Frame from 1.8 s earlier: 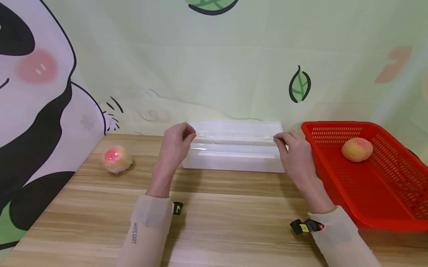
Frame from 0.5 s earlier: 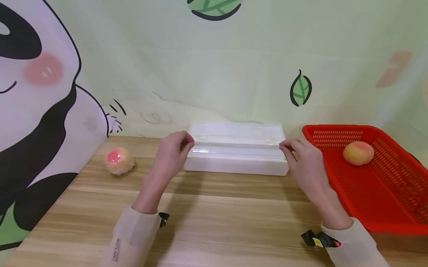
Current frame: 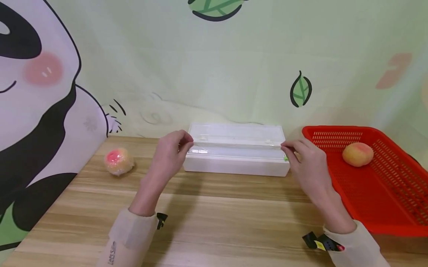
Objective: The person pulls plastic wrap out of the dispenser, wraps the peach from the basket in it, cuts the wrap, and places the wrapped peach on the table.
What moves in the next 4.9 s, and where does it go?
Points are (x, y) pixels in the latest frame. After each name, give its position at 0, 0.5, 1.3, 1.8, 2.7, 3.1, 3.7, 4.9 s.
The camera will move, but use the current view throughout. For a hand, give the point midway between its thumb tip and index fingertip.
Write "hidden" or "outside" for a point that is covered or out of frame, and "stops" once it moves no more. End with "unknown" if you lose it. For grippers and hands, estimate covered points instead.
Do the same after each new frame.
clear plastic wrap sheet: (237, 146) (238, 146) (238, 153) (238, 154) (239, 156) (239, 157) (239, 162) (237, 182)
left hand: (192, 143) (191, 142) (190, 147) (189, 148) (187, 150) (187, 153) (189, 161) (187, 186)
right hand: (274, 146) (276, 147) (280, 156) (282, 157) (284, 160) (283, 163) (281, 172) (270, 198)

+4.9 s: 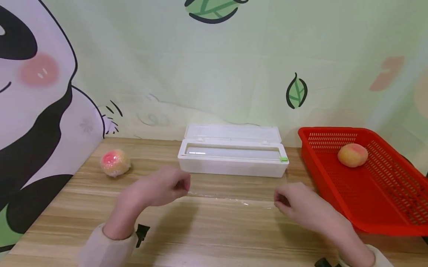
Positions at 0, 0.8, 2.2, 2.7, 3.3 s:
left hand: (184, 187) (186, 195) (191, 199) (193, 193) (193, 192)
right hand: (267, 199) (266, 211) (272, 211) (271, 201) (300, 172)

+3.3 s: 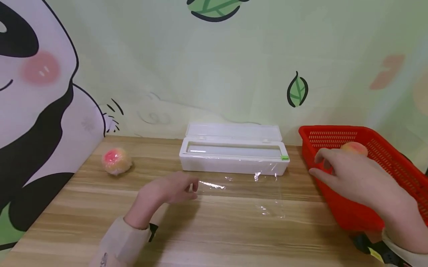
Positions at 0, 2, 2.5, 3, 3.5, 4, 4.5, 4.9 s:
yellow-pink peach: (354, 151) hidden (347, 156) (347, 155) (348, 153) (341, 143) (332, 138) (312, 146)

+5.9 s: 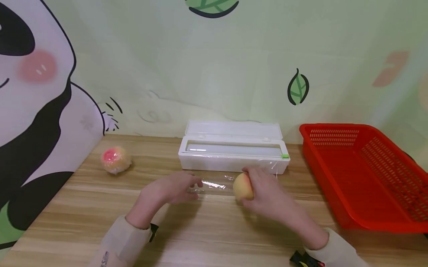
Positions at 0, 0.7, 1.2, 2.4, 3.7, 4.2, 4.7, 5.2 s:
yellow-pink peach: (245, 188) (231, 191) (231, 192) (236, 191) (237, 181) (238, 176) (238, 173) (239, 171)
clear plastic wrap sheet: (231, 186) (231, 186) (231, 186) (240, 177) (236, 175) (236, 172) (237, 169) (237, 166)
left hand: (198, 188) (198, 188) (201, 188) (230, 189) (228, 174) (230, 170) (232, 167) (233, 165)
right hand: (238, 182) (223, 186) (225, 188) (251, 198) (247, 186) (249, 184) (250, 179) (242, 179)

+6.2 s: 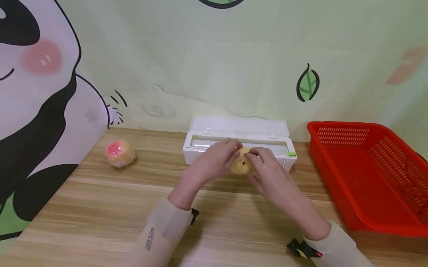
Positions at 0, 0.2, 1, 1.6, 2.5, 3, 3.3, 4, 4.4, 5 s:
yellow-pink peach: (242, 162) (242, 160) (245, 154) (245, 149) (238, 145) (241, 143) (240, 142) (240, 141) (240, 140) (241, 134)
clear plastic wrap sheet: (242, 159) (242, 159) (244, 154) (244, 151) (235, 148) (231, 146) (230, 146) (230, 144) (229, 142) (229, 136)
left hand: (236, 150) (235, 147) (234, 155) (236, 148) (233, 141) (193, 131) (191, 149) (196, 150) stops
right hand: (241, 164) (242, 161) (244, 152) (245, 151) (236, 149) (236, 145) (236, 143) (236, 139) (236, 139) (237, 133)

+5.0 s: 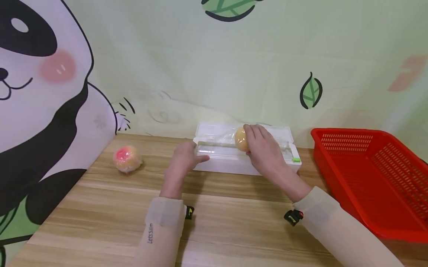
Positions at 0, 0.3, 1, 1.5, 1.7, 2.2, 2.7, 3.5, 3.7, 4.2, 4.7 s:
yellow-pink peach: (245, 139) (246, 139) (246, 138) (247, 137) (247, 138) (248, 139) (251, 141) (252, 152) (251, 160) (248, 176) (246, 184)
clear plastic wrap sheet: (234, 142) (234, 141) (234, 140) (235, 140) (234, 140) (235, 141) (236, 142) (235, 154) (233, 162) (232, 177) (232, 184)
left hand: (202, 153) (201, 151) (202, 153) (201, 151) (200, 151) (201, 151) (201, 151) (200, 150) (199, 151) (194, 151) (195, 147)
right hand: (242, 138) (242, 138) (243, 137) (243, 137) (243, 138) (244, 139) (246, 143) (247, 154) (246, 160) (242, 173) (240, 181)

